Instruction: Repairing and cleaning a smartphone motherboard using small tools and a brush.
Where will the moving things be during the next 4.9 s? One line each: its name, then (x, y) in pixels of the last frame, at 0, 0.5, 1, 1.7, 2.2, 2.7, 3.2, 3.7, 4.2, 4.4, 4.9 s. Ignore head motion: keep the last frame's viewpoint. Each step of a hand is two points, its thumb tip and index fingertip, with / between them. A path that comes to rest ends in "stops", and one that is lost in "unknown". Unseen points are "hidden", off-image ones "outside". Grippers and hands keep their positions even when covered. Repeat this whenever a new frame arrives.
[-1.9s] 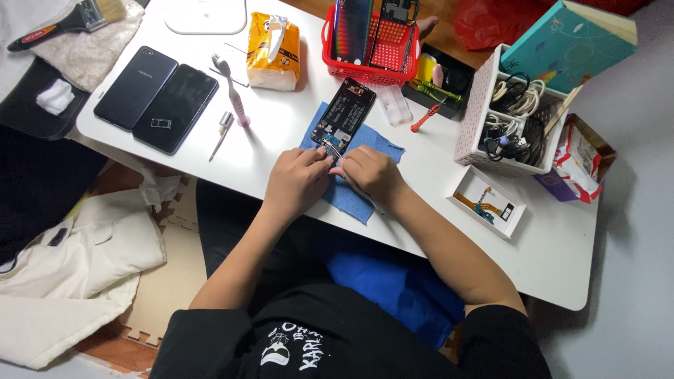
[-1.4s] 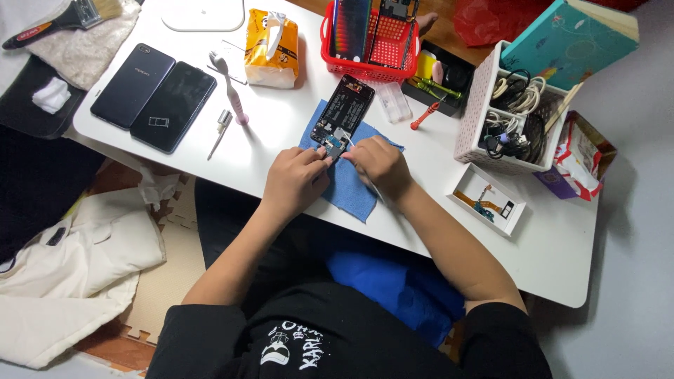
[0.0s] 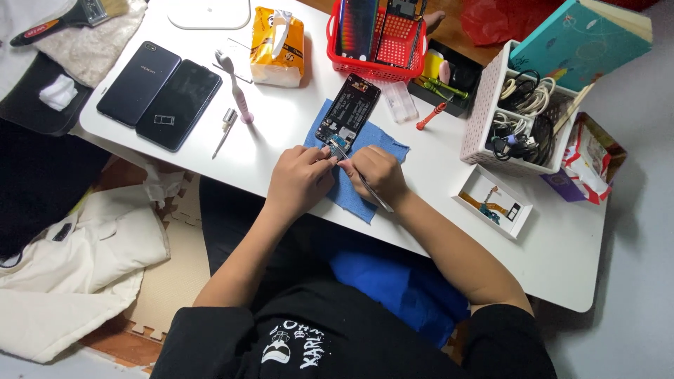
blue-green phone motherboard: (336, 147) (335, 148) (336, 147) (337, 146) (335, 145) (335, 146) (337, 147) (335, 145) (339, 147) (336, 148) (317, 161)
left hand: (329, 168)/(331, 167) (326, 168)/(336, 159) (328, 169)/(334, 163) (327, 171)/(334, 161) (327, 169)/(336, 156) (330, 170)/(335, 160) (330, 170)/(335, 161) (332, 170)/(337, 163) (334, 172)/(339, 164) (334, 171)/(341, 156) (323, 161)/(329, 150)

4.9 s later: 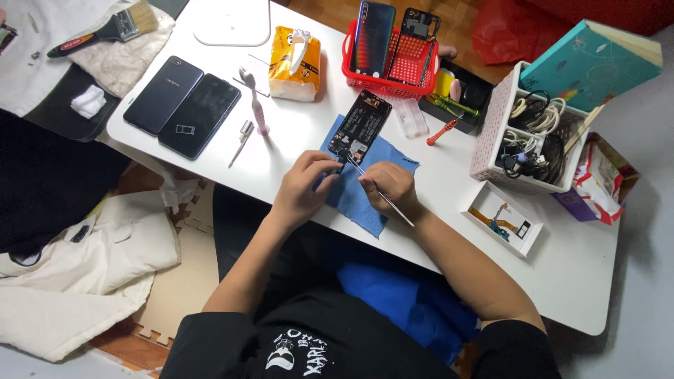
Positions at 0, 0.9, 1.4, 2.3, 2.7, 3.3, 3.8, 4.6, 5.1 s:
blue-green phone motherboard: (329, 173) (344, 160) (351, 159) (342, 159) (336, 160) (336, 158) (337, 157) (346, 154) (348, 156)
thin metal pry tool: (380, 193) (397, 197) (402, 207) (389, 207) (382, 211) (380, 208) (382, 204) (382, 196) (383, 196)
left hand: (334, 173)/(340, 163) (355, 176)/(328, 137) (360, 172)/(356, 152) (359, 167)/(348, 142) (359, 165)/(346, 146) (360, 165)/(346, 149) (356, 162)/(343, 146) (354, 165)/(352, 144) (356, 166)/(356, 146)
right hand: (359, 177)/(363, 185) (365, 162)/(375, 169) (383, 179)/(371, 177) (356, 177)/(357, 178) (354, 186)/(356, 173) (354, 182)/(358, 176) (358, 177)/(361, 173) (361, 174)/(359, 173) (363, 174)/(363, 178)

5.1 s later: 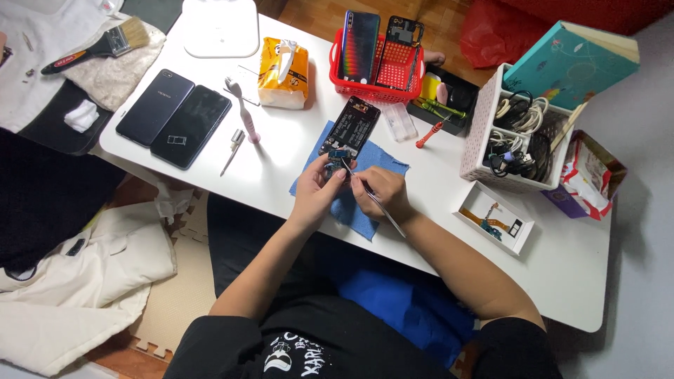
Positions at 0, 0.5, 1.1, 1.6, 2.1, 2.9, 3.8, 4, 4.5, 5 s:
blue-green phone motherboard: (338, 160) (340, 161) (339, 162) (340, 160) (340, 161) (341, 164) (341, 162) (339, 161) (349, 165) (357, 174)
thin metal pry tool: (374, 198) (372, 203) (375, 202) (375, 203) (375, 204) (369, 212) (364, 214) (365, 213) (380, 204) (373, 206)
left hand: (346, 170)/(345, 150) (346, 172)/(346, 152) (345, 169)/(345, 149) (345, 170)/(348, 153) (346, 171)/(347, 154) (347, 171)/(343, 158) (344, 171)/(336, 148) (345, 169)/(330, 141) (345, 168)/(354, 167) (353, 178)/(348, 170)
right hand: (353, 177)/(354, 180) (352, 180)/(357, 188) (353, 179)/(359, 190) (354, 179)/(360, 190) (355, 180)/(362, 193) (350, 186)/(360, 193) (345, 184)/(357, 193) (347, 187)/(359, 194) (370, 164)/(376, 131) (361, 171)/(363, 168)

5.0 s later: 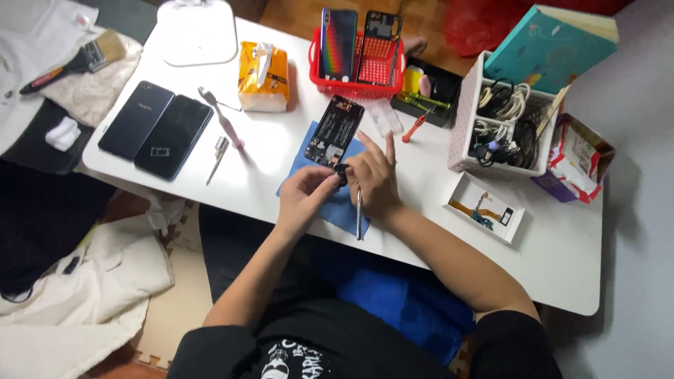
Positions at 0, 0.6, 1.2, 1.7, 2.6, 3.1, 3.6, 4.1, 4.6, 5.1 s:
blue-green phone motherboard: (341, 174) (334, 187) (331, 188) (332, 177) (332, 179) (355, 158) (352, 162) (336, 157) (322, 150) (324, 152)
thin metal pry tool: (359, 205) (358, 212) (353, 215) (349, 217) (355, 200) (381, 176) (378, 187) (381, 202) (376, 212) (370, 212)
left hand: (337, 178)/(333, 170) (326, 181)/(329, 185) (316, 171)/(318, 167) (369, 203)/(371, 194) (459, 216)/(463, 196) (333, 365)/(361, 355) (349, 171)/(347, 167) (334, 165)/(333, 162) (323, 159)/(323, 155) (327, 160)/(323, 156)
right hand: (344, 171)/(348, 168) (338, 181)/(341, 181) (335, 184)/(338, 180) (336, 173)/(338, 173) (344, 168)/(341, 168) (371, 151)/(364, 150) (369, 155)/(359, 155) (366, 161)/(360, 166) (347, 176)/(351, 182) (345, 189)/(332, 159)

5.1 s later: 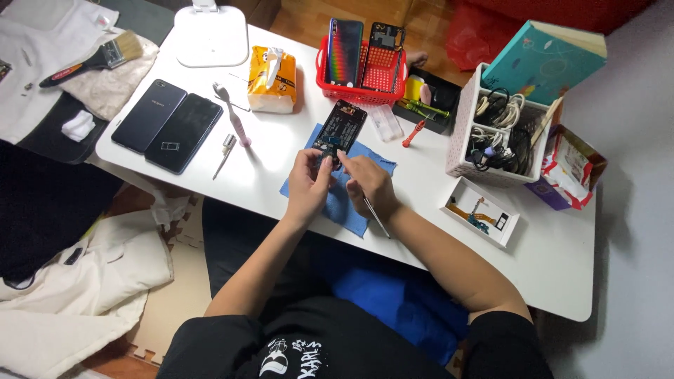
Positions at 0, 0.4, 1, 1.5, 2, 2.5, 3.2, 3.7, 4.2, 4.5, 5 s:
thin metal pry tool: (371, 207) (366, 194) (360, 205) (358, 210) (355, 215) (361, 216) (371, 190) stops
right hand: (348, 184)/(336, 156) (351, 179)/(344, 167) (330, 187)/(340, 182) (334, 179)/(342, 184) (336, 182)/(345, 185) (339, 182)/(347, 190) (346, 166)/(345, 179) (347, 164)/(344, 177) (350, 158)/(348, 177) (349, 162)/(348, 178) (348, 164)/(346, 179)

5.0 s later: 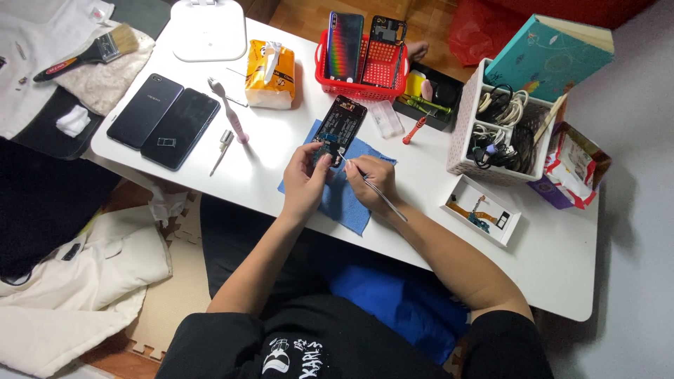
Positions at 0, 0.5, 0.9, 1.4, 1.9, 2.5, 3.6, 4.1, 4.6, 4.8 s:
left hand: (328, 156)/(325, 144) (331, 157)/(326, 145) (330, 157)/(325, 144) (330, 156)/(325, 144) (331, 157)/(327, 144) (331, 156)/(327, 145) (331, 156)/(327, 148) (338, 162)/(332, 154) stops

